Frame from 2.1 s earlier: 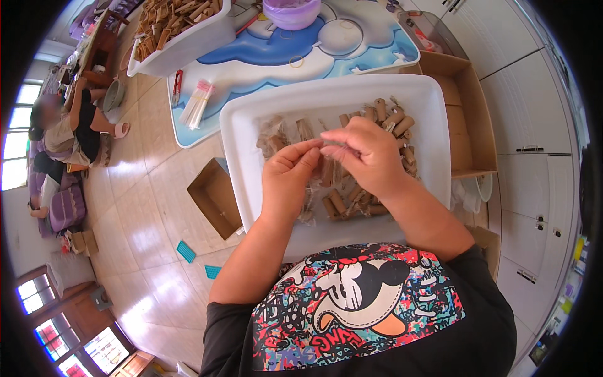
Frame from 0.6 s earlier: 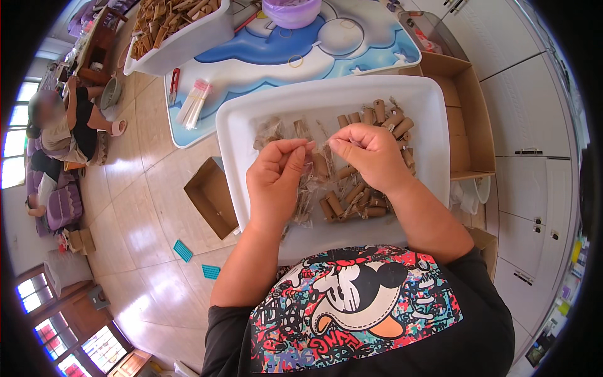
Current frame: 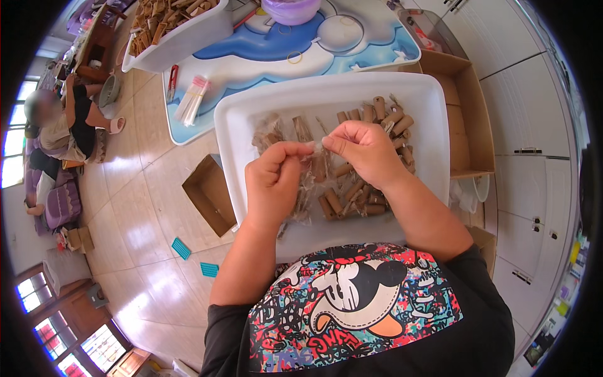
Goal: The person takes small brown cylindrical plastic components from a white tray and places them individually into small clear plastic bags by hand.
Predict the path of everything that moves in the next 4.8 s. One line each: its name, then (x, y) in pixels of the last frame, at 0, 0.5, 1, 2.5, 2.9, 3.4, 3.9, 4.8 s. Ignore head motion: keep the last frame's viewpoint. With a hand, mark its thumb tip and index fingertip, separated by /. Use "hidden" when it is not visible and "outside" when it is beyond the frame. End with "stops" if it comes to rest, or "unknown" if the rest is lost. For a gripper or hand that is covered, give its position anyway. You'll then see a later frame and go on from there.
brown cylindrical component: hidden hidden hidden (325, 135) (324, 135) (327, 122) (327, 128) (318, 139)
left hand: (296, 154)/(306, 151) (297, 152)/(303, 131) (330, 197)/(334, 186) (318, 145)/(310, 124) (311, 139)/(309, 125) (306, 140)/(314, 138) (319, 144)/(314, 132) (183, 108)/(168, 119)
right hand: (326, 140)/(327, 146) (415, 74)/(389, 101) (388, 87)/(367, 89) (335, 135)/(332, 129) (335, 135)/(331, 131) (337, 125)/(336, 119) (337, 131)/(336, 122) (329, 142)/(325, 129)

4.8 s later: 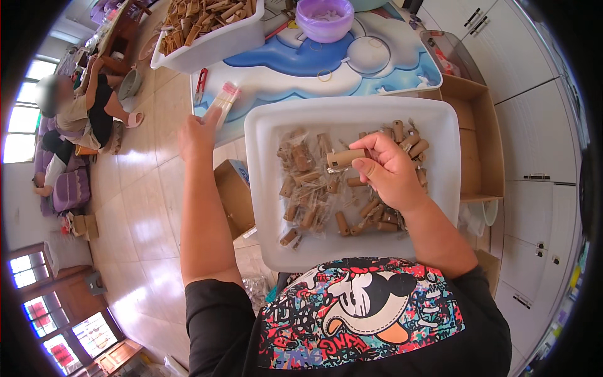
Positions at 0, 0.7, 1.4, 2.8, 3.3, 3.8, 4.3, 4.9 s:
brown cylindrical component: (346, 158) (369, 142) (373, 139) (357, 188) (338, 183) (344, 181) (348, 193) (337, 181)
small clear plastic bag: hidden (279, 155) (333, 164) (353, 201) (343, 199) (350, 200) (354, 204) (341, 197)
left hand: (212, 112)/(195, 121) (263, 140)/(262, 142) (321, 176)/(320, 173) (350, 177)/(357, 181) (327, 158)/(346, 163) (354, 192)/(351, 160) (357, 208)/(358, 170) (349, 191)/(348, 155)
right hand: (356, 162)/(353, 150) (374, 152)/(374, 138) (382, 147)/(382, 132) (362, 171)/(362, 162) (349, 180)/(344, 168) (363, 169)/(359, 164) (367, 164)/(369, 163) (361, 181)/(361, 169)

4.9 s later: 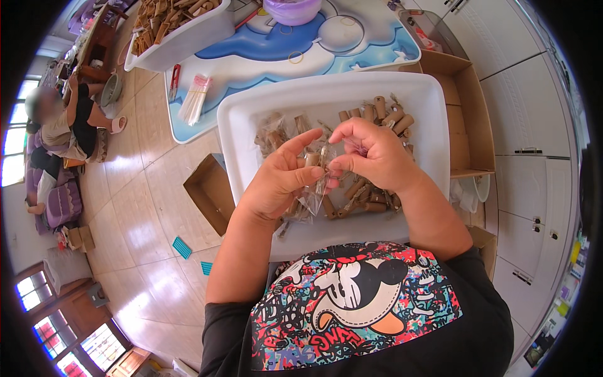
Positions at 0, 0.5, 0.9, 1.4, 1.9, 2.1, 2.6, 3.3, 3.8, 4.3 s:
small clear plastic bag: (318, 179) (322, 176) (324, 177) (326, 176) (328, 171) stops
left hand: (324, 172)/(323, 135) (326, 175)/(324, 137) (331, 176)/(316, 132) (332, 183)/(315, 132) (331, 183)/(312, 130) (328, 181)/(310, 131) (326, 171)/(309, 124) (322, 162)/(309, 129) (320, 162)/(306, 124) (320, 175)/(313, 126)
right hand: (337, 160)/(337, 148) (343, 162)/(342, 162) (337, 153)/(330, 143) (337, 158)/(334, 148) (339, 147)/(342, 143) (336, 149)/(339, 147) (336, 150)/(339, 144) (338, 157)/(334, 150) (334, 161)/(337, 155) (335, 164)/(338, 158)

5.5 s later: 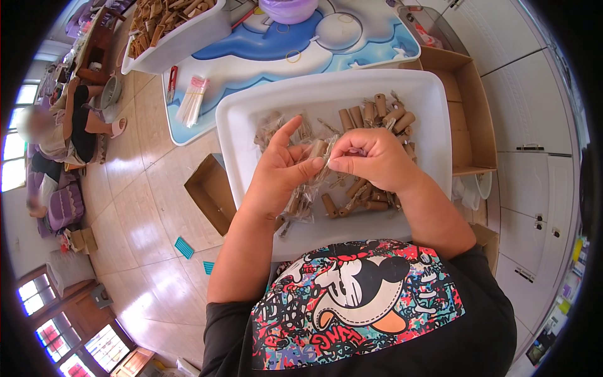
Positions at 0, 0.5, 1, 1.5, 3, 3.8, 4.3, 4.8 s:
small clear plastic bag: (319, 162) (319, 159) (327, 159) (332, 158) (329, 169) (324, 168) (321, 165) (321, 164)
left hand: (320, 161)/(299, 123) (320, 157)/(299, 128) (324, 165)/(316, 140) (324, 167)/(318, 143) (319, 168)/(322, 152) (322, 169)/(319, 142) (320, 163)/(314, 133) (310, 146)/(311, 128)
right hand: (333, 168)/(333, 163) (330, 169)/(332, 164) (345, 137)/(342, 122) (348, 127)/(351, 132) (352, 149)/(354, 147) (335, 158)/(341, 149) (335, 154)/(332, 145) (328, 149)/(323, 132)

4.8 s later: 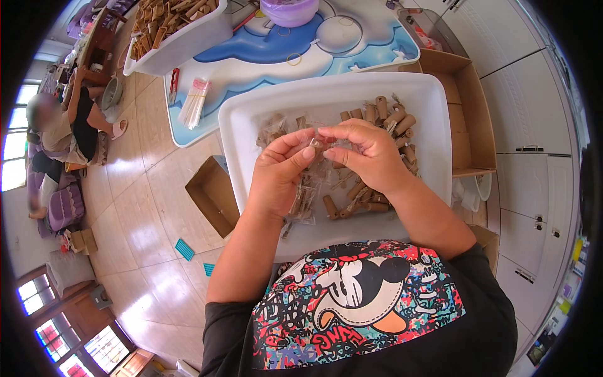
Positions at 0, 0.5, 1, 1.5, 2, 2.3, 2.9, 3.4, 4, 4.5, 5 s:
brown cylindrical component: (318, 155) (322, 172) (324, 176) (318, 165) (321, 165) (321, 164) (322, 153) (319, 147) hidden hidden hidden
small clear plastic bag: (322, 166) (326, 174) (327, 178) (322, 164) (327, 164) (327, 162) (323, 153) (317, 147) hidden hidden hidden
left hand: (311, 148)/(312, 130) (313, 147)/(320, 145) (318, 159)/(324, 152) (304, 146)/(307, 139) (303, 146)/(308, 140) (298, 152)/(307, 151) (296, 134)/(300, 135) (278, 141)/(274, 126) (330, 168)/(337, 153) (362, 142)/(370, 132) (331, 118)/(332, 119)
right hand: (329, 151)/(324, 135) (332, 153)/(329, 149) (321, 146)/(323, 143) (369, 104)/(358, 111) (337, 140)/(334, 139) (341, 137)/(337, 140) (333, 128)/(333, 133) (336, 122)/(331, 129) (459, 91)/(433, 86) (419, 77)/(402, 80) (397, 89)/(384, 93)

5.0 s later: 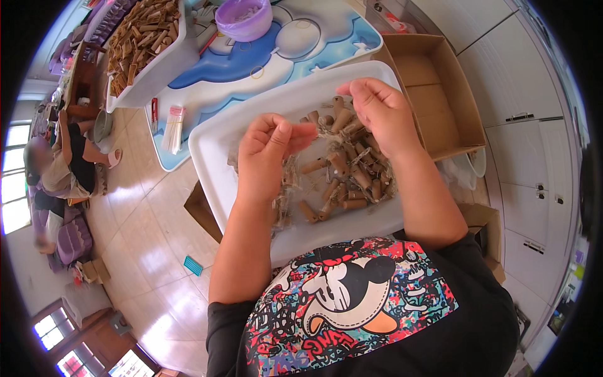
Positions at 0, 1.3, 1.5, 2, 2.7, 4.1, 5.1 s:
left hand: (292, 126)/(294, 126) (301, 118)/(303, 116) (317, 123)/(316, 116) (342, 143)/(340, 134) (326, 133)/(324, 121) (305, 133)/(304, 118) (317, 125)/(313, 110)
right hand: (354, 83)/(343, 90) (341, 118)/(347, 111) (348, 101)/(353, 102) (349, 99)/(345, 102) (341, 99)/(340, 107) (330, 114)/(337, 125) (326, 107)/(329, 117)

